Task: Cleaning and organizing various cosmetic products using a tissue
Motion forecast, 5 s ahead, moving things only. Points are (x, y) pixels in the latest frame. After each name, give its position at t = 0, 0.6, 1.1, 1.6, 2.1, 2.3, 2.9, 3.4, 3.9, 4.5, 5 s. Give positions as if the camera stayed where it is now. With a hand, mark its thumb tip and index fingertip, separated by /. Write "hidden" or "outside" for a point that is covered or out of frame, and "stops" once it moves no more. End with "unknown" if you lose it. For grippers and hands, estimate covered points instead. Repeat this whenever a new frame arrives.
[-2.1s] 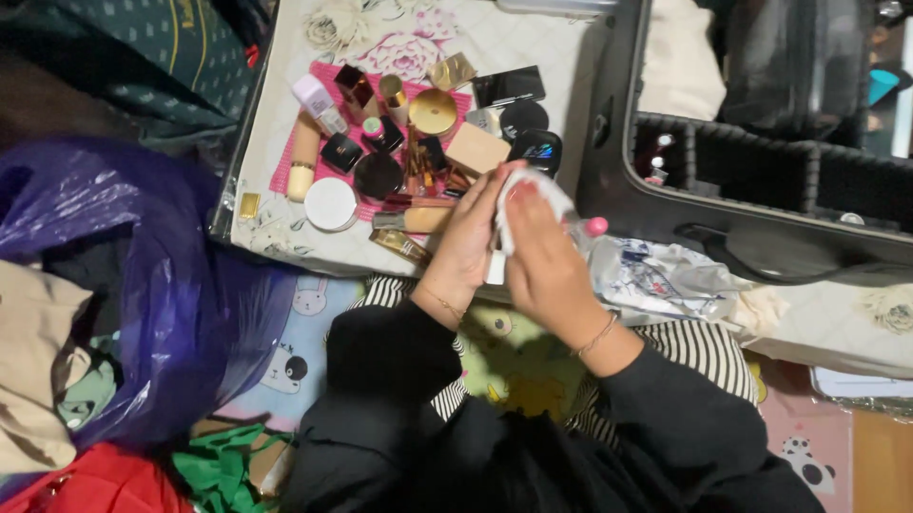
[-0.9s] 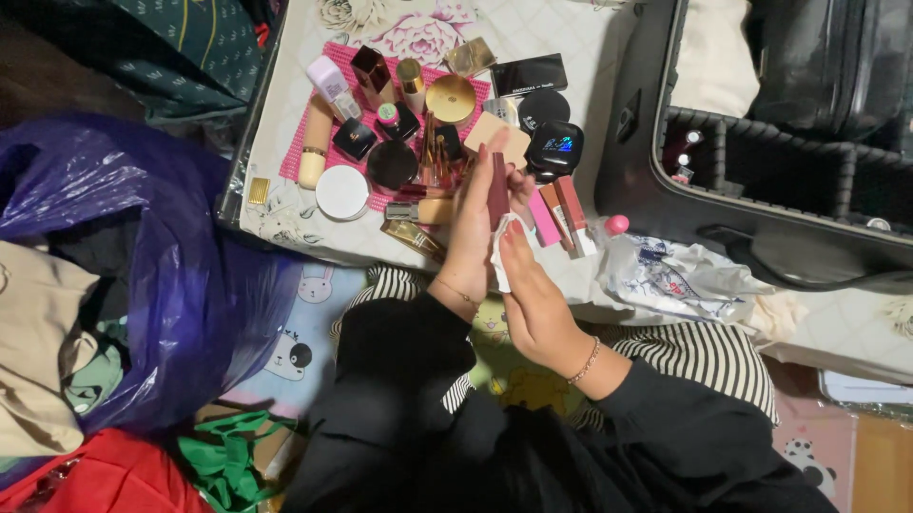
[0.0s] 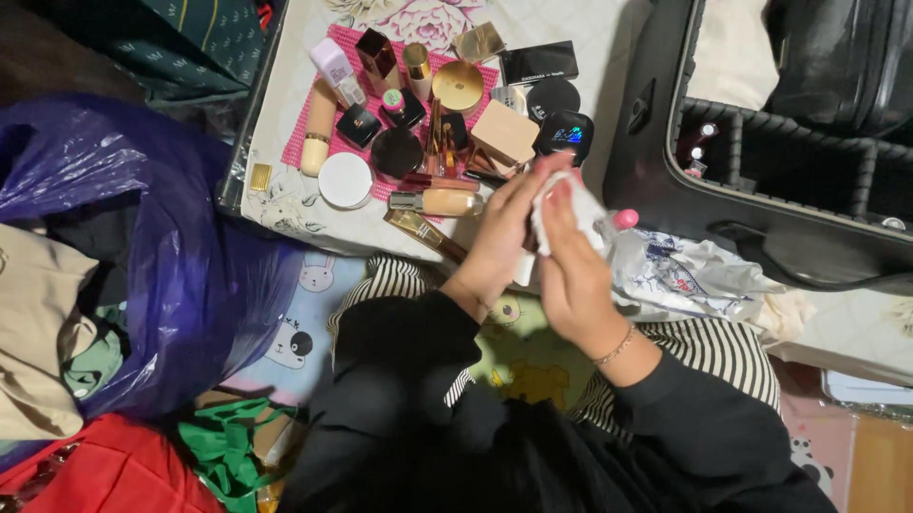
white tissue: (568, 208) (529, 227) (524, 239) (571, 185) (551, 203) (521, 230) (536, 209) (563, 184) (561, 180) (575, 171) (569, 199)
dark maroon lipstick tube with white cap: (529, 254) (522, 226) (517, 204) (519, 230) (510, 232) (527, 193) (525, 192) (525, 234) (528, 231) (544, 233) (515, 229)
left hand: (542, 167)/(565, 155) (518, 157)/(542, 143) (494, 145)/(527, 133) (528, 175)/(542, 153) (525, 171)/(543, 151) (527, 165)/(546, 148) (515, 151)/(535, 136) (536, 178)/(548, 159) (541, 182)/(551, 165) (568, 199)/(577, 172) (537, 191)/(546, 161)
right hand: (553, 247)/(543, 203) (523, 266)/(510, 221) (512, 264)/(524, 215) (549, 222)/(551, 167) (534, 239)/(534, 188) (514, 262)/(502, 218) (522, 257)/(537, 191) (547, 232)/(550, 172) (545, 227)/(554, 171) (568, 215)/(576, 161) (602, 197)/(583, 185)

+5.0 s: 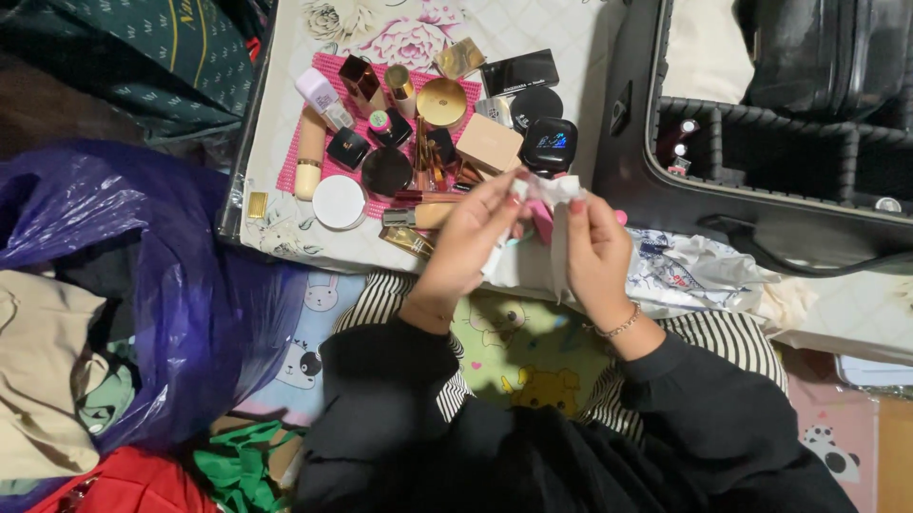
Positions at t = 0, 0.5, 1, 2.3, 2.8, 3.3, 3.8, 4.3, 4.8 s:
white tissue: (552, 207) (507, 235) (545, 225) (488, 263) (492, 237) (571, 221) (639, 251) (660, 268) (674, 266)
dark maroon lipstick tube with white cap: (502, 239) (505, 191) (485, 203) (508, 204) (509, 197) (529, 216) (556, 215) (572, 220) (590, 202)
left hand: (520, 201)/(528, 171) (494, 172)/(512, 157) (477, 173)/(499, 152) (501, 189)/(527, 163) (500, 183)/(523, 165) (529, 189)/(520, 167) (564, 207)/(550, 167) (569, 206)/(559, 160) (658, 233)/(665, 228)
right hand: (584, 203)/(564, 192) (508, 263)/(488, 232) (588, 199)/(572, 193) (508, 278)/(479, 244) (514, 256)/(493, 221) (599, 218)/(589, 172) (679, 217)/(675, 198) (706, 236)/(704, 218) (707, 231)/(723, 214)

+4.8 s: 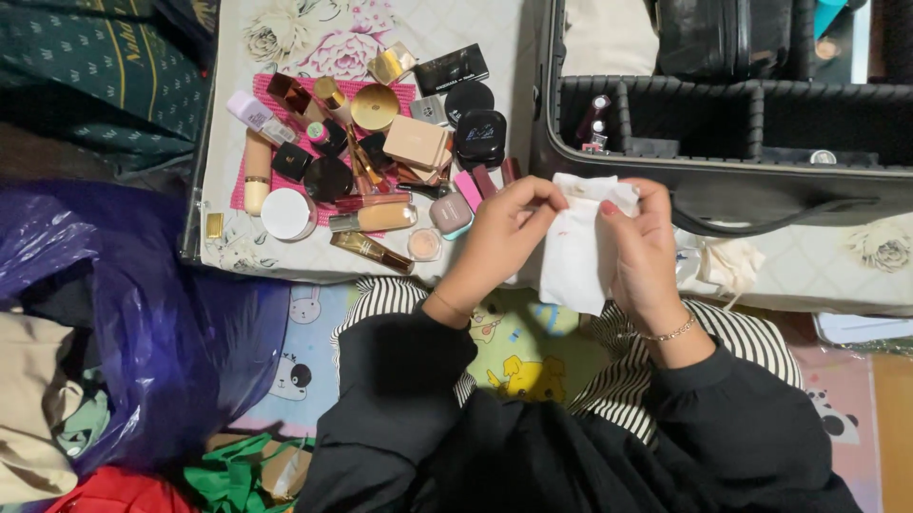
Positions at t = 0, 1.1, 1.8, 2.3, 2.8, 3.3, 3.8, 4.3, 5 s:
white tissue: (582, 239) (607, 227) (607, 249) (605, 245) (596, 241) (563, 244) (498, 254) (481, 263) (480, 266)
dusty pink lipstick tube with white cap: hidden hidden hidden hidden (599, 107) (491, 174) (487, 210) (471, 229) (475, 237)
left hand: (560, 209)/(564, 204) (564, 190)/(577, 193) (601, 129)/(598, 145) (595, 135)/(592, 146) (589, 94)/(591, 86) (473, 126)/(504, 106) (470, 222)/(478, 176) (445, 238)/(457, 206) (441, 240)/(461, 216)
right hand: (609, 201)/(625, 183) (598, 232)/(607, 230) (614, 236)/(622, 230) (614, 234)/(621, 228) (608, 231)/(611, 224) (576, 225)/(582, 213) (506, 240)/(511, 229) (488, 249)/(494, 236) (483, 252)/(499, 238)

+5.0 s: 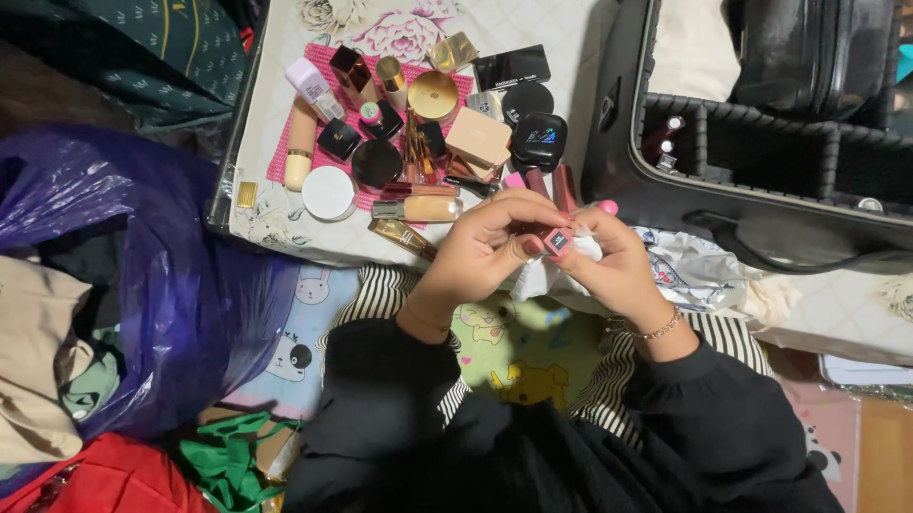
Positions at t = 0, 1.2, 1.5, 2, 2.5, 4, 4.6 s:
white tissue: (545, 271) (547, 271) (544, 246) (533, 268) (524, 265) (535, 277) (550, 259)
dusty pink lipstick tube with white cap: (558, 242) (540, 202) (526, 195) (505, 185) (534, 198) (541, 205) (494, 195)
left hand: (543, 244)/(563, 221) (520, 185)/(541, 162) (552, 202)/(568, 180) (470, 154)/(487, 124) (516, 172)/(546, 148) (522, 177)/(542, 157) (468, 151)/(487, 126)
right hand: (551, 257)/(568, 245) (523, 235)/(545, 171) (566, 194)/(570, 190) (512, 241)/(521, 190) (524, 219)/(535, 208) (538, 217)/(533, 222) (547, 220)/(550, 217)

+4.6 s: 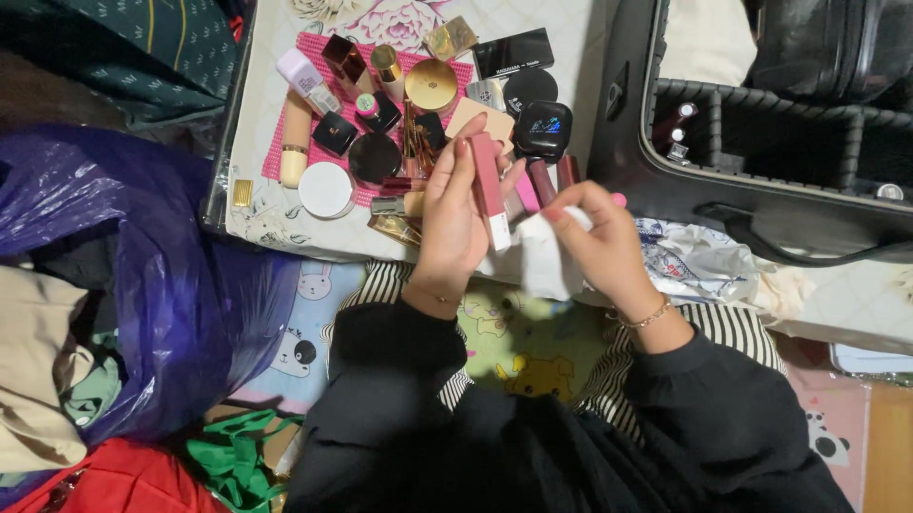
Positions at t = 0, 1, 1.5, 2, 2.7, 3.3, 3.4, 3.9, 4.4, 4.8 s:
white tissue: (549, 254) (535, 235) (510, 271) (518, 276) (527, 250) (544, 228) (530, 240) (493, 285) (500, 271) (525, 240)
dusty pink lipstick tube with white cap: (491, 190) (494, 183) (495, 179) (504, 182) (551, 170) (522, 182) (518, 184) (498, 193) (498, 188) hidden
left hand: (462, 144)/(481, 118) (540, 175)/(559, 161) (465, 138)/(478, 117) (492, 143)/(505, 118) (532, 164)/(552, 156) (535, 174)/(546, 166) (534, 165)/(550, 156) (473, 148)/(492, 131) (478, 152)/(502, 130) (534, 178)/(557, 161)
right hand: (545, 214)/(548, 210) (567, 177)/(574, 191) (507, 226)/(522, 218) (518, 225)/(525, 220) (534, 203)/(563, 200) (557, 163)/(574, 169) (543, 182)/(557, 188) (492, 238)/(504, 235) (506, 217)/(509, 225) (560, 182)/(535, 201)

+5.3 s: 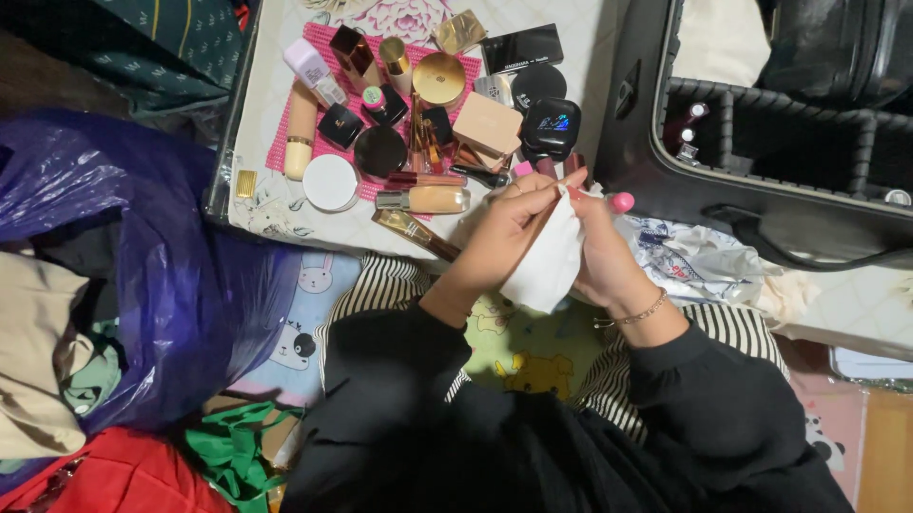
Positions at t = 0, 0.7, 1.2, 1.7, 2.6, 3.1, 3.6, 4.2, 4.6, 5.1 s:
white tissue: (548, 254) (550, 281) (577, 279) (590, 280) (717, 236) (757, 227) (768, 225) (691, 247) (590, 254) (545, 255)
dusty pink lipstick tube with white cap: hidden (495, 189) (551, 189) (539, 188) hidden hidden hidden hidden hidden hidden
red lip gloss tube with silver cap: (686, 121) (686, 121) (686, 121) (686, 121) (686, 121) (705, 114) (732, 104) (680, 225) (558, 189) (517, 197)
left hand: (568, 203)/(582, 187) (486, 161)/(481, 121) (549, 212)/(527, 160) (545, 209)/(519, 165) (726, 128)/(746, 113) (704, 102)/(718, 118) (750, 121)/(792, 78) (733, 241)/(798, 179) (564, 173)/(569, 138) (514, 149)/(538, 122)
right hand: (575, 181)/(542, 201) (532, 218)/(517, 215) (549, 210)/(551, 220) (559, 225)/(559, 240) (746, 196)/(773, 195) (798, 180)/(815, 181) (799, 179)/(817, 180) (637, 243)/(663, 228) (568, 268)/(566, 252) (533, 244)/(545, 229)

